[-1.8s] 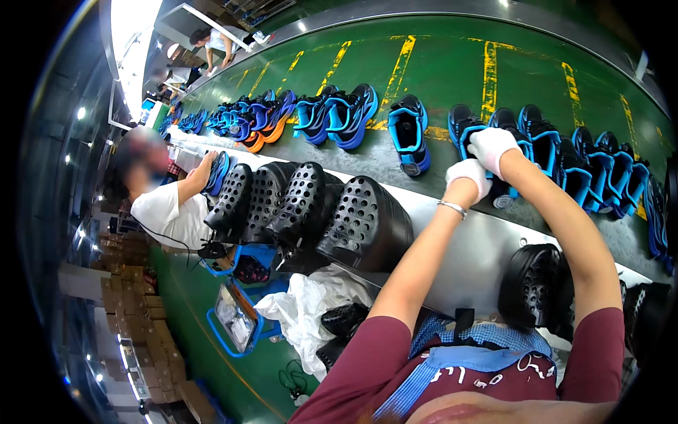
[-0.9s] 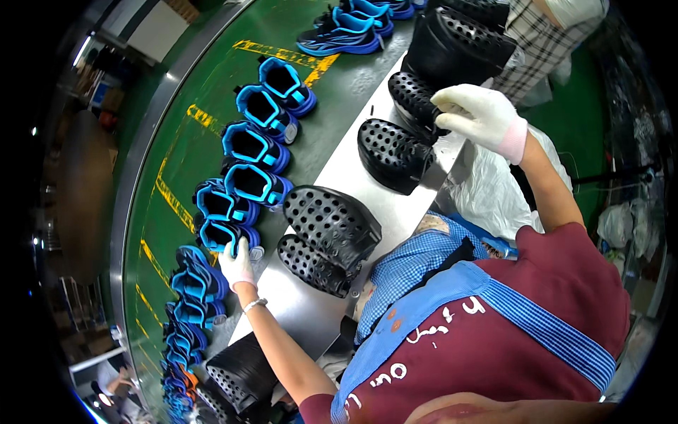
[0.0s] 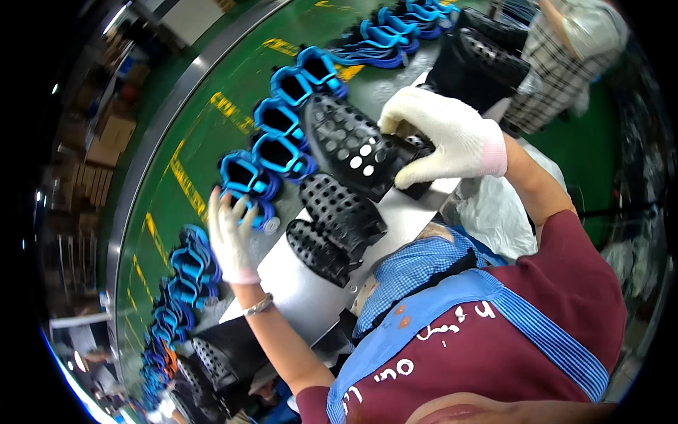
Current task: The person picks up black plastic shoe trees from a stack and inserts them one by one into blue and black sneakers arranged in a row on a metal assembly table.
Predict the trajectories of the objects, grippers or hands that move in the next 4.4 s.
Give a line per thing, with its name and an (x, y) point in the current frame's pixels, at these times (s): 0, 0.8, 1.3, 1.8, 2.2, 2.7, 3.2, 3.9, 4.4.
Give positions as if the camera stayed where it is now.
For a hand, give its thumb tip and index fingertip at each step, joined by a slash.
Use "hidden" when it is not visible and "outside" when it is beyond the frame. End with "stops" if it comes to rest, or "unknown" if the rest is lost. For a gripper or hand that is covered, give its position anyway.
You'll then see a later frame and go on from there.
black perforated shoe tree: (355, 146) (242, 240) (232, 207) hidden hidden hidden hidden hidden hidden
blue and black sneaker: (250, 210) (250, 210) (233, 205) (234, 208) (241, 212) (242, 217) (232, 219) (226, 223) (222, 220)
left hand: (225, 208)/(221, 191) (203, 243)/(216, 231) (259, 219)/(249, 215) (256, 224)/(253, 225) (225, 221)/(204, 215) (207, 218)/(200, 214) (263, 229)/(258, 228) (262, 228)/(255, 232) (257, 232)/(252, 236)
right hand: (403, 176)/(394, 131) (254, 245)/(260, 221) (233, 206)/(242, 189) (235, 210)/(239, 205) (241, 213)/(238, 208) (240, 212)/(241, 209) (234, 214)/(236, 211) (226, 227)/(227, 220) (214, 229)/(222, 214)

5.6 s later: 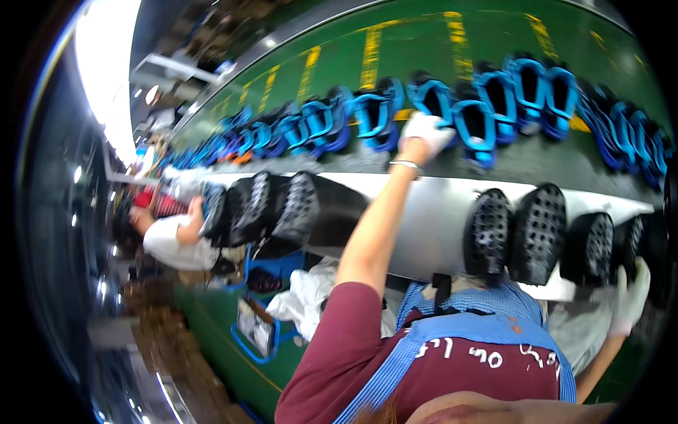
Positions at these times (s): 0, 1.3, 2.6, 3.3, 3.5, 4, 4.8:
black perforated shoe tree: (631, 246) (506, 150) hidden hidden hidden hidden hidden
blue and black sneaker: (432, 104) (418, 145) (426, 117) (427, 118) (427, 121) (411, 119) (366, 116)
left hand: (451, 133)/(441, 128) (491, 172)/(508, 145) (462, 154)/(454, 145) (459, 162)/(452, 154) (457, 165)/(453, 157) (434, 153)/(421, 154) (440, 152)/(432, 137)
right hand: (626, 269)/(639, 258) (521, 222)/(529, 185) (436, 128)/(449, 126) (440, 131)/(439, 125) (433, 123)/(436, 121) (449, 147)/(454, 140) (591, 272)/(606, 254)

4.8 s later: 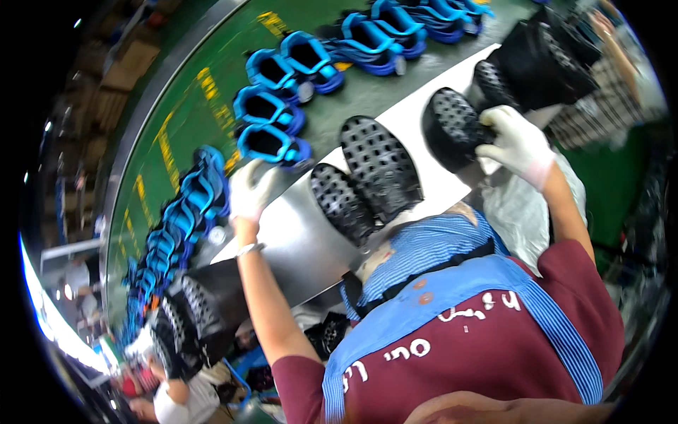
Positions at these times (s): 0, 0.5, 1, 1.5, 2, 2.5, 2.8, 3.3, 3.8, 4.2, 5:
black perforated shoe tree: (458, 120) (476, 114) (310, 145) (228, 203) (251, 188) (239, 148) (235, 155) (245, 152) hidden hidden hidden
blue and black sneaker: (272, 145) (247, 154) (188, 196) (188, 196) (188, 196) (210, 174) (207, 174) (207, 174) (208, 174) (211, 173) (206, 169)
left hand: (272, 173)/(261, 165) (287, 156)/(266, 149) (264, 150)/(284, 117) (207, 210)/(214, 186) (240, 195)/(248, 180) (268, 163)/(263, 154) (266, 167)/(263, 159) (266, 171)/(257, 163) (273, 166)/(266, 166) (280, 165)/(273, 168) (278, 168)/(271, 174)
right hand: (485, 150)/(487, 123) (507, 144)/(510, 126) (373, 179)/(361, 131) (259, 219)/(266, 180) (264, 197)/(288, 171) (244, 145)/(260, 125) (244, 149)/(256, 133) (247, 147)/(261, 133) (245, 161)/(247, 157) (252, 161)/(249, 158) (234, 160)/(242, 152)

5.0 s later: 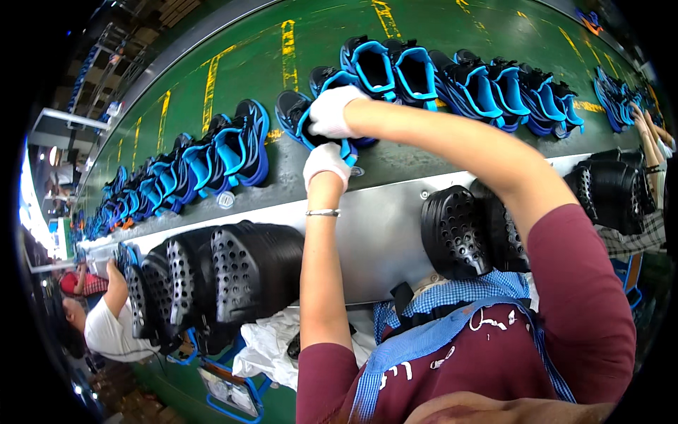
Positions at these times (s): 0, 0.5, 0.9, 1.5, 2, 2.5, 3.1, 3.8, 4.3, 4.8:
black perforated shoe tree: hidden hidden hidden hidden (569, 192) (554, 196) (558, 196) (562, 199) (475, 225) (305, 185)
blue and black sneaker: (307, 124) (300, 130) (293, 131) (202, 153) stops
blue and black sneaker: (337, 85) (337, 85) (337, 85) (315, 115) (349, 138) (314, 137) (303, 138) (289, 131) stops
blue and black sneaker: (369, 67) (353, 72) (415, 77) (337, 83) stops
blue and black sneaker: (414, 73) (396, 79) (463, 82) (385, 85) stops
left hand: (352, 154)/(338, 156) (341, 159)/(328, 161) (337, 158)/(318, 157) (342, 126)/(327, 115) (362, 168)/(348, 165) (323, 164)/(311, 164) (319, 167)/(306, 144) (316, 172)/(304, 148) (407, 244)/(410, 144) (299, 188)/(321, 163)
right hand: (318, 125)/(327, 120) (375, 110)/(367, 93) (442, 101)/(441, 87) (521, 124)/(512, 104) (593, 201)/(596, 189) (542, 216)/(558, 202) (550, 219)/(566, 211) (551, 223)/(568, 213) (499, 271)/(528, 237) (336, 204)/(348, 173)

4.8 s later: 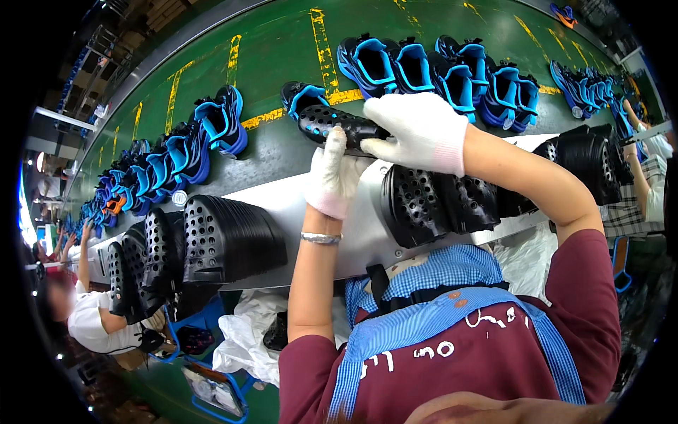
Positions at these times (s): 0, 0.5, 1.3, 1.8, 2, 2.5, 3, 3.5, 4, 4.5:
black perforated shoe tree: (341, 129) (327, 113) (309, 110) hidden hidden hidden hidden hidden hidden hidden
blue and black sneaker: (306, 103) (306, 103) (308, 114) (302, 114) (297, 112) (293, 111) (270, 92) (257, 98) stops
blue and black sneaker: (368, 66) (368, 66) (368, 66) (368, 66) (368, 66) (368, 66) (368, 66) (355, 78) (355, 104) (349, 96)
left hand: (336, 130)/(354, 117) (337, 132)/(331, 128) (341, 135)/(333, 129) (346, 140)/(330, 142) (343, 139)/(331, 144) (342, 140)/(326, 138) (274, 111)/(268, 97) (355, 103)/(342, 100) (366, 129)/(356, 120) (365, 130)/(354, 100)
right hand: (370, 145)/(382, 120) (348, 108)/(364, 96) (318, 104)/(333, 100) (309, 118)/(307, 113) (307, 117)/(304, 112) (312, 115)/(311, 111) (495, 102)/(496, 101) (549, 204)/(555, 192) (531, 208)/(544, 193) (536, 214)/(550, 199)

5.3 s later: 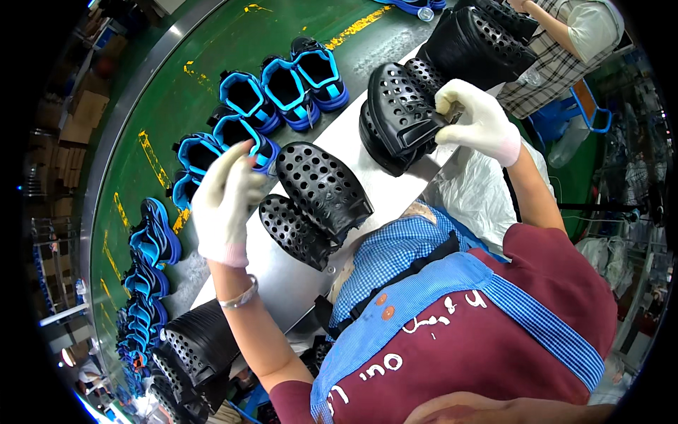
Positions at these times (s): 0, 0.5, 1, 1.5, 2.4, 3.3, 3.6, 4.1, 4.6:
black perforated shoe tree: (405, 106) (421, 86) (435, 80) (435, 89) (196, 231) hidden hidden hidden hidden
blue and black sneaker: (189, 192) (189, 192) (189, 192) (189, 192) (189, 192) (188, 205) (189, 203) (187, 202) (183, 206)
left hand: (246, 161)/(250, 146) (372, 83)/(373, 99) (384, 117)/(380, 126) (368, 84)/(352, 94) (171, 233)/(180, 217) (223, 210)/(215, 205) (236, 204)/(229, 206) (229, 205)/(225, 205) (222, 207)/(216, 217)
right hand: (439, 141)/(444, 112) (456, 130)/(457, 97) (461, 113)/(461, 90) (464, 122)/(467, 97) (210, 232)/(215, 208) (204, 206)/(199, 203) (200, 208)/(198, 204) (198, 208)/(195, 206) (191, 211)/(197, 198)

